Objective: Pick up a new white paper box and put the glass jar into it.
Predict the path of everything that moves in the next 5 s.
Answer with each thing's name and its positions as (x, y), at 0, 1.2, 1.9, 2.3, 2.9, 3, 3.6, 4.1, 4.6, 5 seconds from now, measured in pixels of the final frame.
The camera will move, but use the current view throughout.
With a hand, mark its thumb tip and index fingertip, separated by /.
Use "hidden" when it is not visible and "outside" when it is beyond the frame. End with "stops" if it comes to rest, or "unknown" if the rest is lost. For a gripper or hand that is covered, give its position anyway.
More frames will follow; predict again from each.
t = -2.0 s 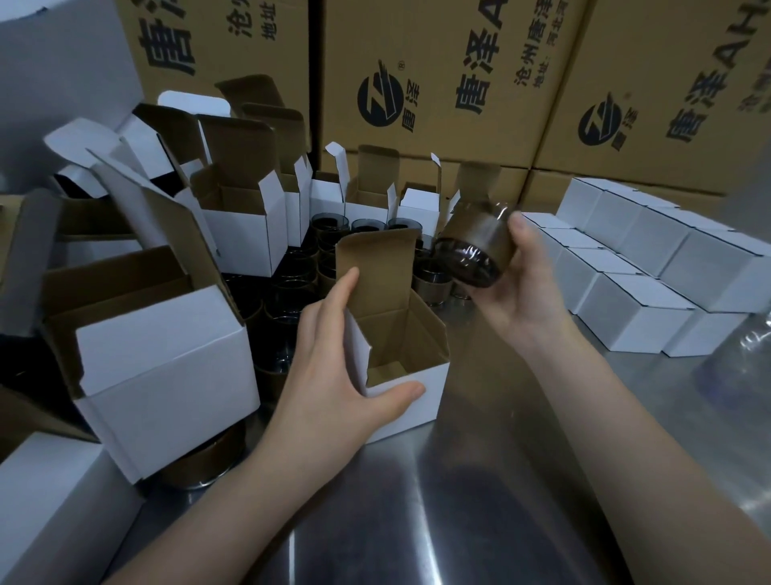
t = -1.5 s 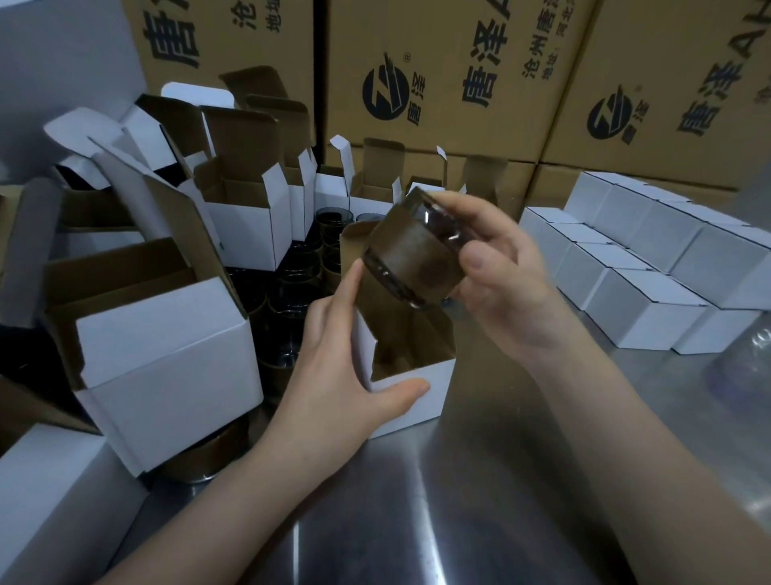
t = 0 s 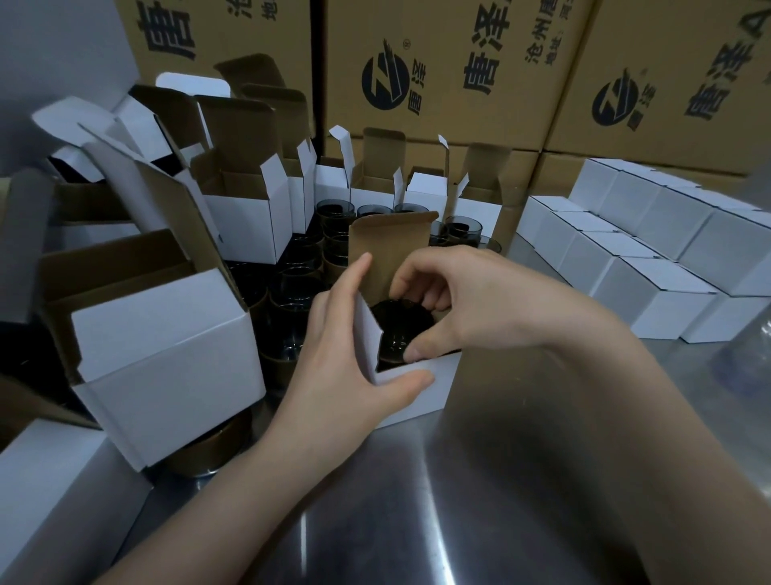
left hand: (429, 385)/(375, 254) (430, 375)/(373, 252) (376, 326)/(373, 250) (383, 336)/(342, 243) (393, 331)/(380, 317) (384, 333)/(379, 321) (371, 325)/(387, 338) (423, 375)/(394, 323) (423, 356)/(399, 317) (420, 350)/(398, 315)
right hand: (395, 356)/(385, 296) (411, 281)/(409, 266) (431, 308)/(414, 259) (419, 320)/(400, 282) (420, 315)/(400, 298) (423, 315)/(400, 299) (432, 335)/(400, 299) (432, 344)/(399, 303) (431, 359)/(403, 304) (436, 357)/(400, 305)

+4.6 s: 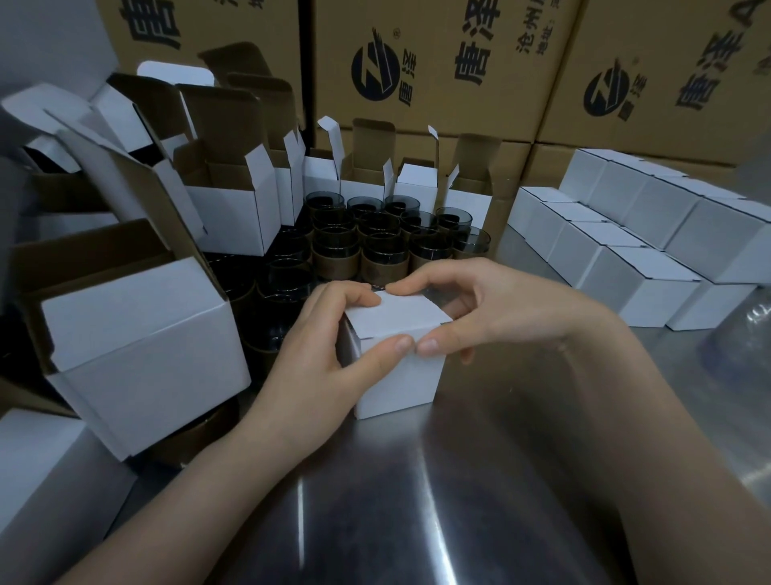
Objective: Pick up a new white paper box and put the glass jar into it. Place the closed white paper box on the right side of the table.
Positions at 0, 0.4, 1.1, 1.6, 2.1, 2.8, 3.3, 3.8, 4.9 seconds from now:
white paper box: (395, 353) (395, 353) (396, 355) (395, 355) (397, 352) (433, 348) (580, 164) hidden hidden
left hand: (407, 344)/(384, 306) (404, 338)/(384, 304) (385, 319)/(387, 308) (384, 337)/(387, 305) (395, 338)/(388, 296) (433, 389)/(413, 296) (448, 426)/(442, 430) unknown
right hand: (417, 347)/(390, 294) (421, 346)/(387, 295) (415, 315)/(388, 298) (405, 332)/(391, 299) (397, 321)/(388, 284) (432, 360)/(433, 299) (587, 136)/(621, 121) unknown

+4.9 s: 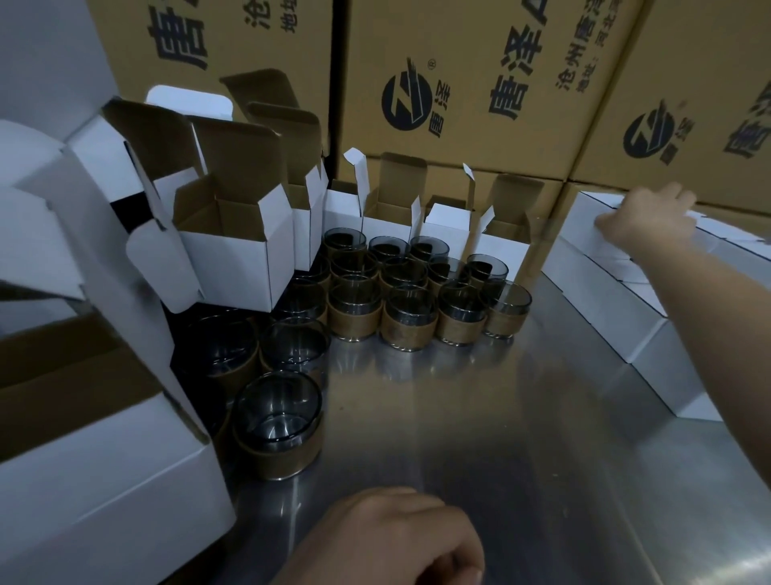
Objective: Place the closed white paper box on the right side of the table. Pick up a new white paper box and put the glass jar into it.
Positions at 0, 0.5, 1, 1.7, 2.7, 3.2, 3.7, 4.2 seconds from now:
white paper box: (501, 247) hidden hidden (483, 324) (441, 454) stops
dark glass jar with brown sleeve: (484, 273) (484, 273) (484, 273) (484, 273) (484, 273) (479, 273) (501, 236) (532, 285)

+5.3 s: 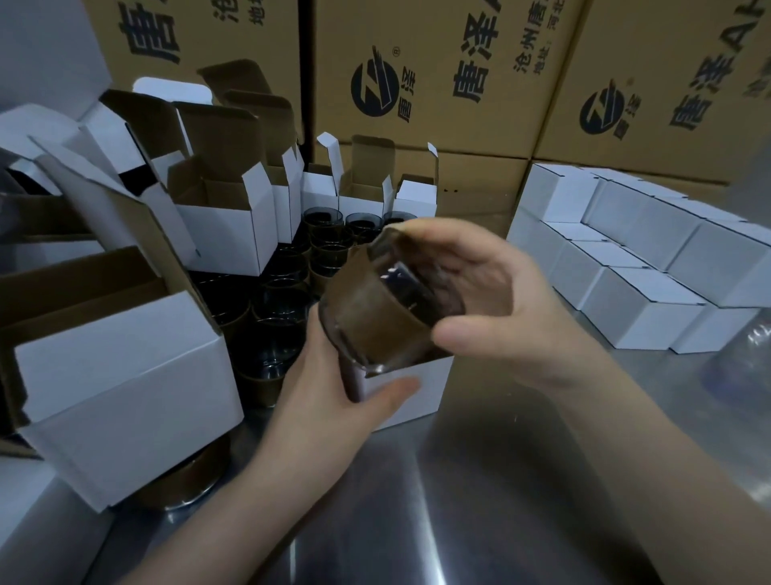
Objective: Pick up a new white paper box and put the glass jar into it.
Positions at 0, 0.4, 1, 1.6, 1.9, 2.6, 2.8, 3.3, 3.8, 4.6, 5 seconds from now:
dark glass jar with brown sleeve: (388, 302) (388, 293) (412, 308) (400, 330) (396, 338) (394, 346) (393, 347) (401, 346) (401, 346) hidden hidden
left hand: (417, 391)/(378, 304) (417, 389)/(363, 292) (415, 393)/(366, 296) (420, 395)/(370, 295) (423, 393)/(367, 299) (421, 392)/(374, 300) (419, 393)/(372, 300) (423, 390)/(377, 289) (420, 384)/(396, 289) (378, 346)/(343, 268) (387, 347)/(382, 314)
right hand: (411, 313)/(388, 229) (406, 306)/(391, 238) (411, 319)/(410, 268) (379, 353)/(388, 296) (371, 361)/(391, 317) (371, 369)/(403, 329) (375, 367)/(411, 327) (421, 261)/(423, 272) (435, 306)/(416, 292) (412, 331)/(396, 315) (417, 315)/(389, 303)

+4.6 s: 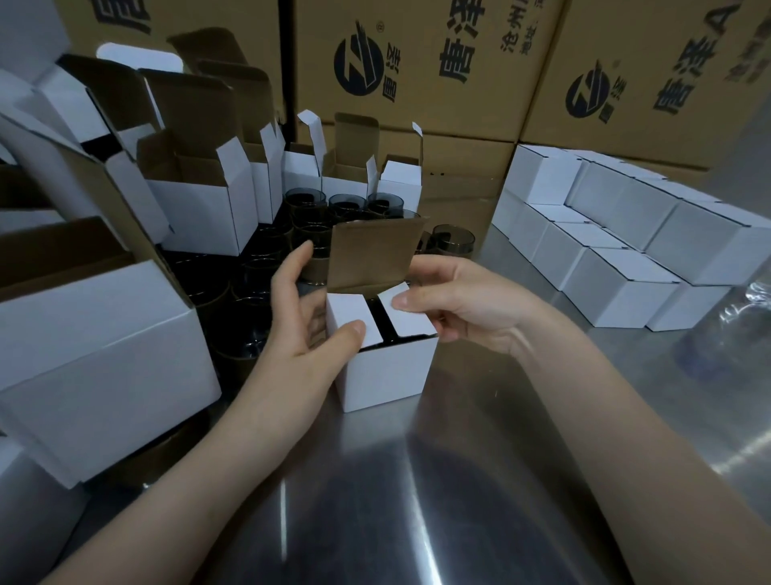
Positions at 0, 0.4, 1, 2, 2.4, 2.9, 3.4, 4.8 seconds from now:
left hand: (360, 324)/(322, 244) (368, 323)/(363, 292) (346, 304)/(368, 304) (388, 343)/(361, 282) (392, 350)/(379, 284) (378, 334)/(380, 289) (372, 338)/(368, 285) (385, 396)/(344, 268)
right hand: (394, 310)/(378, 294) (400, 294)/(370, 281) (405, 333)/(374, 286) (401, 339)/(373, 291) (403, 357)/(372, 299) (396, 312)/(377, 298) (389, 335)/(369, 299) (369, 363)/(375, 304)

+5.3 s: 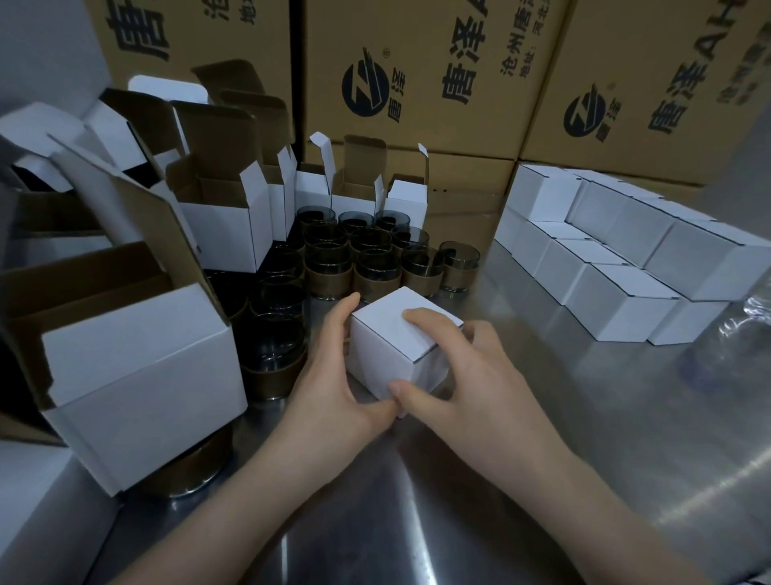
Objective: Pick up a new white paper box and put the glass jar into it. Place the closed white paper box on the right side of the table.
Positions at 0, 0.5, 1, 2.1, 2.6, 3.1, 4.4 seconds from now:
white paper box: (404, 349) (542, 226) (572, 204) stops
white paper box: (406, 201) (406, 201) (406, 201) (406, 201) (401, 196) (436, 162) (405, 359)
left hand: (410, 407)/(365, 292) (401, 402)/(409, 355) (404, 408)/(422, 393) (397, 397)/(421, 402) unknown
right hand: (389, 387)/(404, 307) (547, 227)/(568, 184) (562, 202)/(592, 182) (454, 199)/(446, 181) (405, 199)/(412, 166) (452, 171)/(446, 147) (463, 288)/(454, 287)

